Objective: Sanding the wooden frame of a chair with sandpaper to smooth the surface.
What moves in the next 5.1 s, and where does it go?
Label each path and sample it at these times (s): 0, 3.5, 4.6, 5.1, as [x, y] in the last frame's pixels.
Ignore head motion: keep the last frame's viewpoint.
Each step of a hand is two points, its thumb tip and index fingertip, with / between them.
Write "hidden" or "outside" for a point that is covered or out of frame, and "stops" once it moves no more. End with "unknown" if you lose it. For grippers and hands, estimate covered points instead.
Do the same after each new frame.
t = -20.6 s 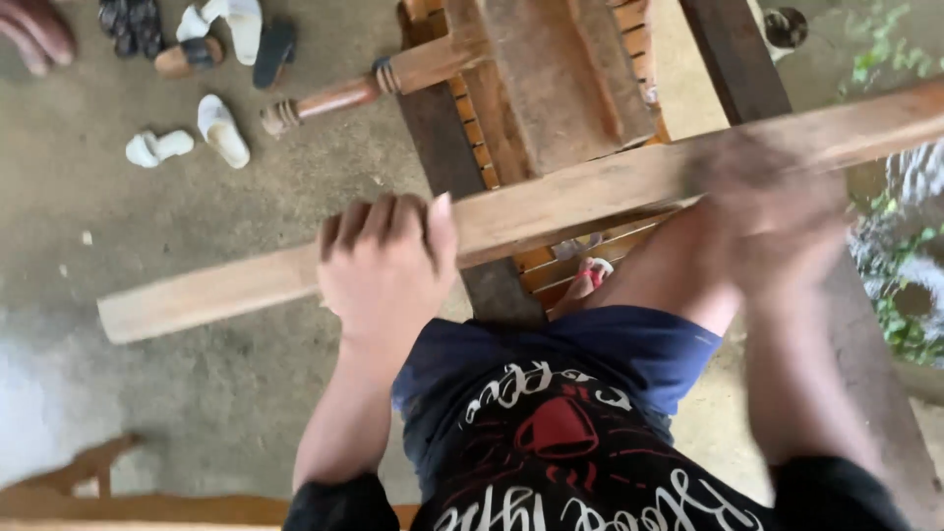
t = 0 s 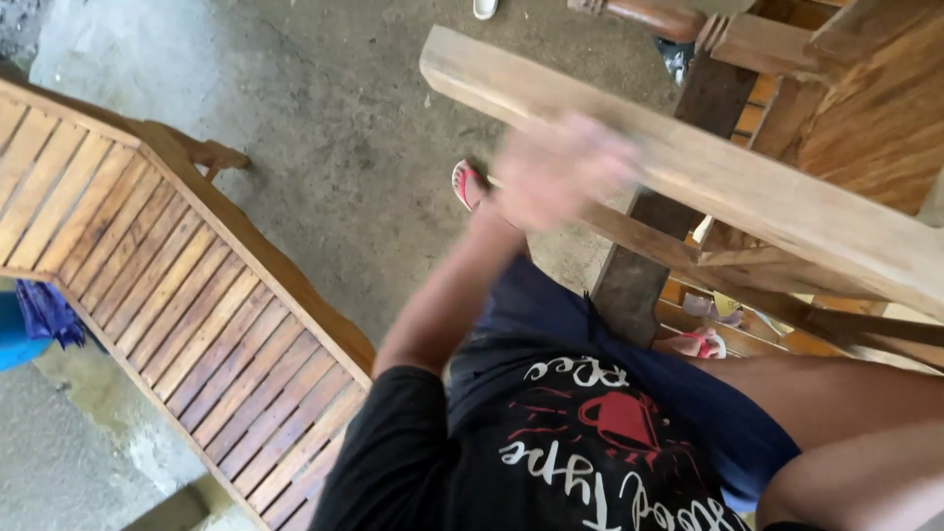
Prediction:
small dark piece of sandpaper: [619, 150] [701, 194] [533, 69] hidden
left hand: [602, 164]/[601, 152] [695, 243]/[730, 229] [522, 107]/[534, 88] [522, 60]/[552, 71]

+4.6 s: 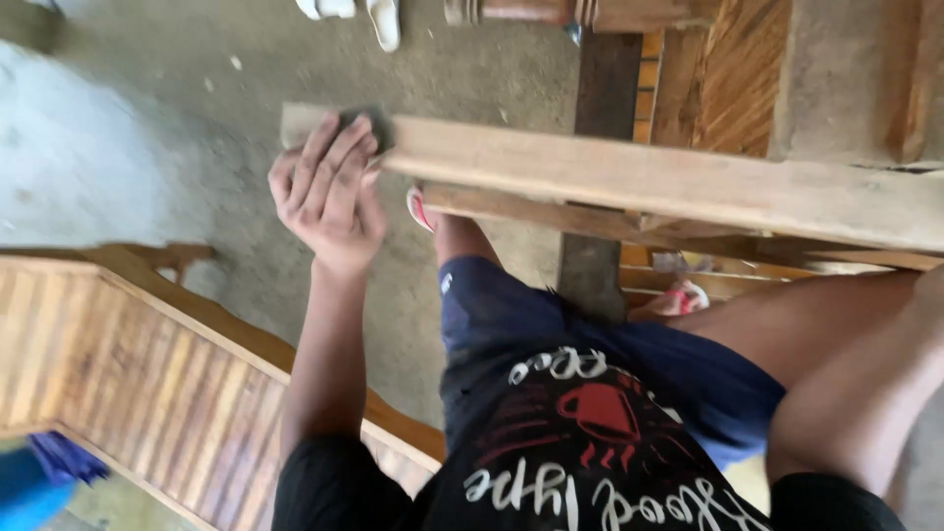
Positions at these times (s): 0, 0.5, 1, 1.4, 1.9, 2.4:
small dark piece of sandpaper: [363, 131] hidden hidden hidden hidden [709, 196]
left hand: [362, 170]/[375, 145] [345, 129]/[381, 127] [583, 139]/[555, 162] [507, 175]/[528, 188] [718, 158]/[626, 197] [640, 139]/[571, 165]

